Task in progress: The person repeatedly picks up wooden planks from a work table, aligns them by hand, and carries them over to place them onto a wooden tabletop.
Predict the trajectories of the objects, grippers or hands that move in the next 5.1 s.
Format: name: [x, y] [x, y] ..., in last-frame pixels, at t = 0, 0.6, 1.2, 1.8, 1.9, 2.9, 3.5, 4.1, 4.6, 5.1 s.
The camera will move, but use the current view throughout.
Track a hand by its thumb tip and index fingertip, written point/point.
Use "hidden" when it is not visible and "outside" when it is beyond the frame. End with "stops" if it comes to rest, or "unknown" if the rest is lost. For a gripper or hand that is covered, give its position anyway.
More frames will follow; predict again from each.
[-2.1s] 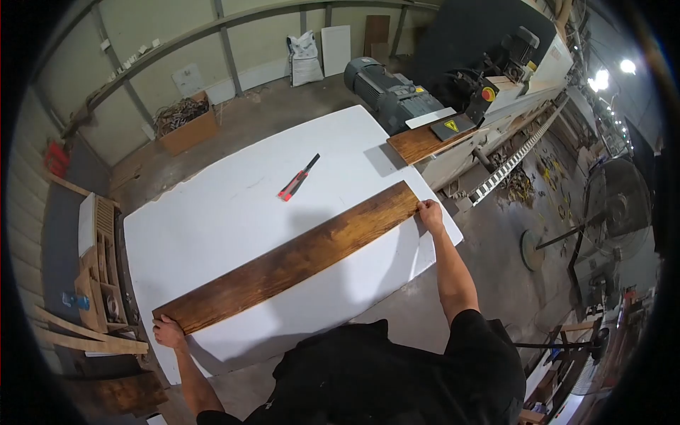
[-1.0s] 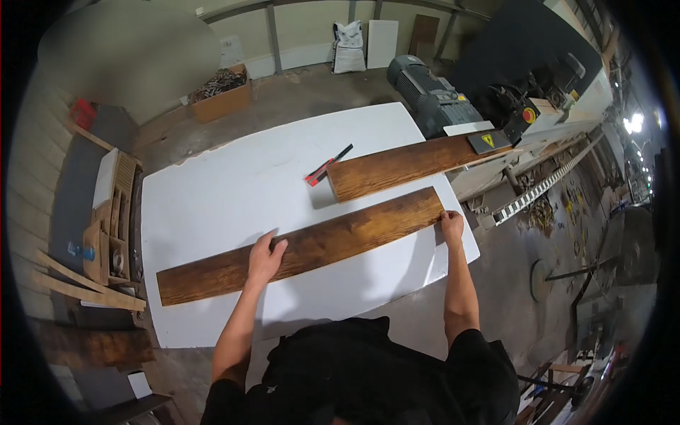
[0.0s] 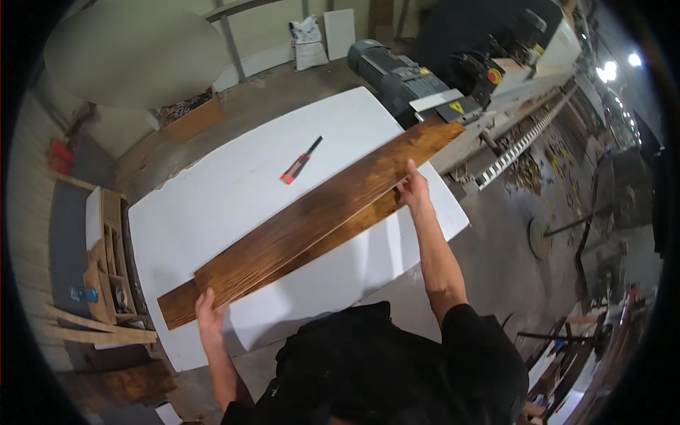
long brown wooden plank: [310, 253] hidden hidden hidden hidden [266, 272] [253, 274] [337, 239] [334, 286] [301, 403]
long brown wooden plank: [324, 210] [295, 243] [300, 243] [298, 244] [296, 245] [285, 269] [275, 268] [334, 237] [331, 281] [305, 391]
left hand: [209, 290]/[214, 282] [155, 308]/[155, 307] [184, 325]/[161, 301] [184, 322]/[162, 303] [185, 322]/[166, 301] [144, 308]/[149, 309] [135, 318]/[147, 304] [143, 315]/[151, 305] [133, 291]/[144, 289] [192, 214]/[206, 231]
right hand: [409, 161]/[405, 167] [345, 237]/[345, 245] [424, 194]/[426, 186] [424, 195]/[426, 188] [423, 195]/[423, 188] [444, 174]/[438, 175] [450, 171]/[429, 169] [446, 172]/[432, 174] [477, 238]/[463, 237] outside

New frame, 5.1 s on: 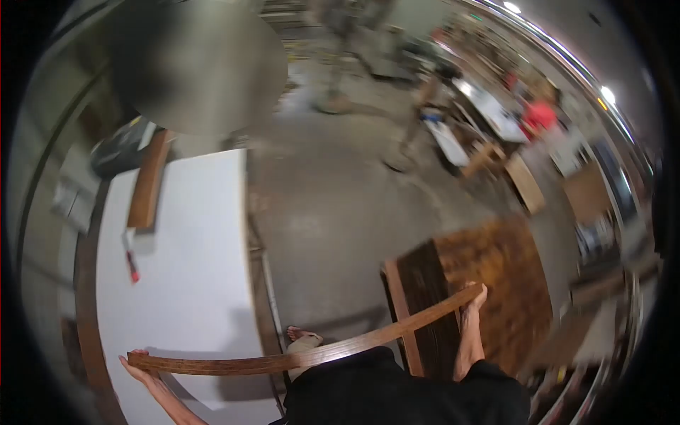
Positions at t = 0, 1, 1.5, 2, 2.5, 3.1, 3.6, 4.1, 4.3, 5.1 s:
long brown wooden plank: [323, 351] outside [518, 417] [539, 387] [546, 359] [547, 351] [546, 351] [538, 360] [532, 367] [509, 380]
left hand: [119, 359]/[134, 356] [410, 367]/[399, 366] [436, 407]/[425, 405] [458, 420]/[447, 422] [477, 403]/[467, 405] [480, 398]/[471, 401] [481, 398]/[471, 401] [484, 397]/[475, 400] [482, 399]/[475, 401] [456, 414]/[452, 411]
right hand: [481, 280]/[470, 282] outside [547, 410]/[543, 413] [552, 363]/[549, 366] [554, 333]/[553, 335] [552, 327]/[551, 327] [555, 333]/[553, 335] [544, 343]/[540, 341] [536, 353]/[530, 353] [522, 371]/[513, 373]

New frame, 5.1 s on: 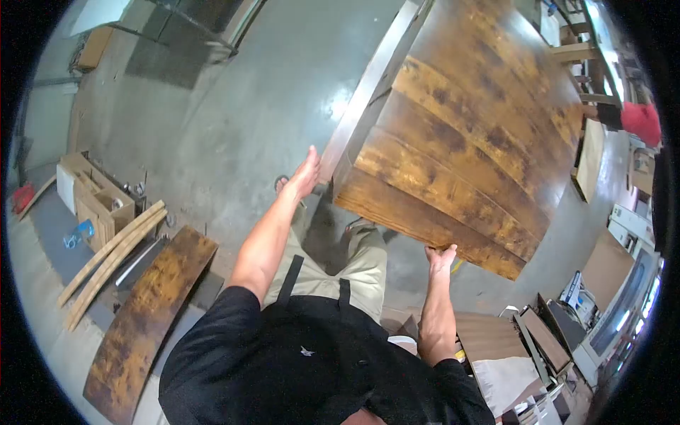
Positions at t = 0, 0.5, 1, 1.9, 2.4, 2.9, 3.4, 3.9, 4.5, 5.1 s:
long brown wooden plank: [433, 226] [437, 241] hidden hidden hidden hidden hidden hidden hidden hidden
left hand: [312, 147]/[320, 157] [170, 165]/[178, 172] [135, 60]/[144, 64] unknown
right hand: [458, 243]/[445, 234] [379, 208]/[370, 207] [323, 47]/[320, 49] outside outside outside unknown

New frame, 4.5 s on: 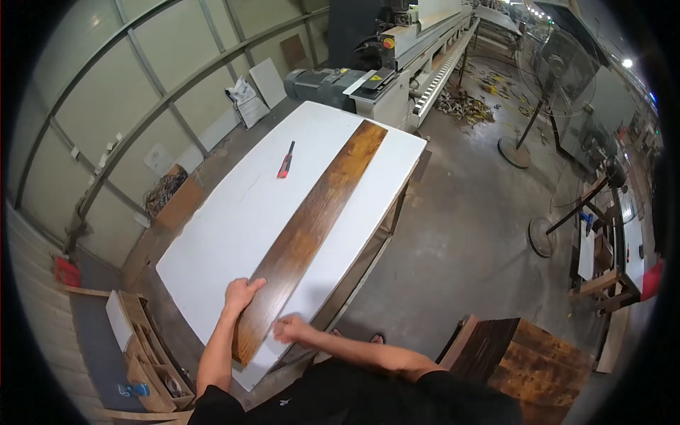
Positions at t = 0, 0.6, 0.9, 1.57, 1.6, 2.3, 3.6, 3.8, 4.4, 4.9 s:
long brown wooden plank: [311, 225] [254, 281] [255, 294] [254, 296] [254, 296] [244, 304] [228, 318] [232, 327] [344, 405] outside
long brown wooden plank: hidden [287, 276] [301, 294] [301, 294] [300, 294] hidden [303, 289] stops
left hand: [263, 281]/[247, 290] [256, 308]/[253, 301] [266, 325]/[253, 309] [263, 327]/[253, 310] [263, 326]/[252, 310] [237, 368]/[230, 366] [190, 369]/[198, 365] [182, 364]/[194, 363] [230, 389]/[242, 386] outside
right hand: [271, 323]/[273, 331] [295, 265]/[276, 245] [305, 276]/[286, 267] [305, 279]/[284, 269] [304, 279]/[284, 269] [307, 287]/[292, 273] [311, 265]/[306, 262] [331, 271]/[326, 265] [434, 372]/[433, 366] outside

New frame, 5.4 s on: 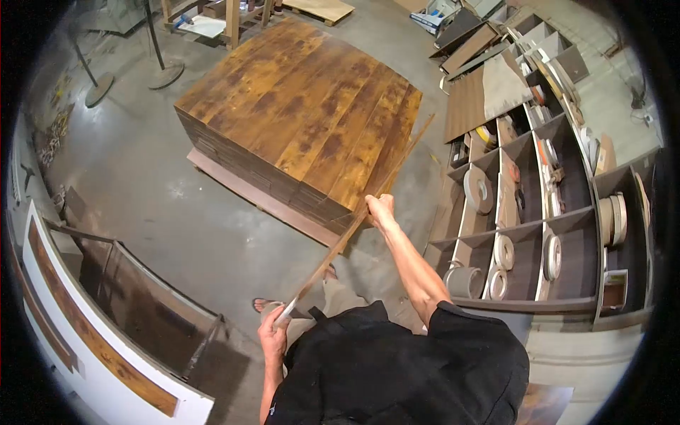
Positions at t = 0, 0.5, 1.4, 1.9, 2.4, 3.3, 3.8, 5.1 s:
long brown wooden plank: [356, 221] [409, 180] [396, 146] [396, 146] [395, 151] [388, 167] [391, 162] hidden
left hand: [287, 318]/[282, 308] [362, 247]/[357, 244] [373, 212]/[366, 215] [370, 208]/[366, 213] [369, 210]/[366, 213] [345, 223]/[341, 217] [347, 262]/[355, 263] [93, 378]/[98, 380]
right hand: [369, 199]/[373, 204] [411, 151]/[422, 153] [402, 147]/[404, 149] [405, 140]/[406, 143] [404, 140]/[405, 144] [395, 147]/[391, 152] [392, 166]/[385, 175] [181, 223]/[186, 227]

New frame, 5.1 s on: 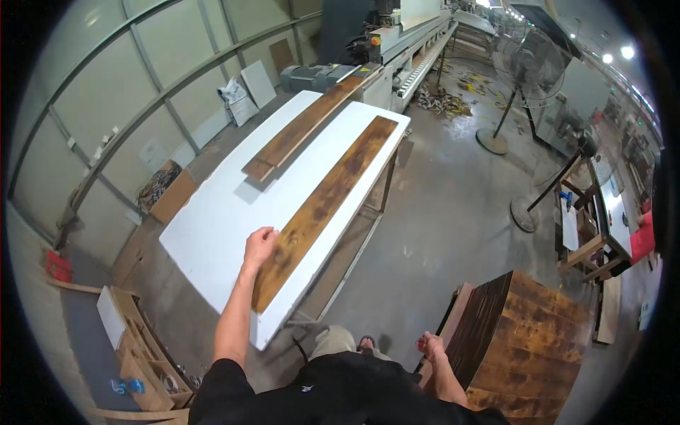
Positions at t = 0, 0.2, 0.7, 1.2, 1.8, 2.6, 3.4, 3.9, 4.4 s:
pair of brown wooden planks: [303, 125] [303, 125] [303, 125] [315, 109] [318, 110] [310, 130] [316, 160] [384, 158] [498, 373]
left hand: [276, 233]/[272, 231] [297, 204]/[284, 194] [308, 178]/[290, 155] [287, 153]/[269, 130] [293, 154]/[277, 129] [275, 162]/[269, 169] [279, 236]/[269, 244] [344, 254]/[343, 248] [501, 375]/[498, 373]
right hand: [426, 333]/[422, 336] [429, 303]/[424, 307] [403, 261]/[402, 266] [427, 260]/[425, 265] [425, 245]/[422, 250] [412, 234]/[410, 239] [311, 180]/[310, 184] [406, 187]/[405, 180] [481, 422]/[482, 420]

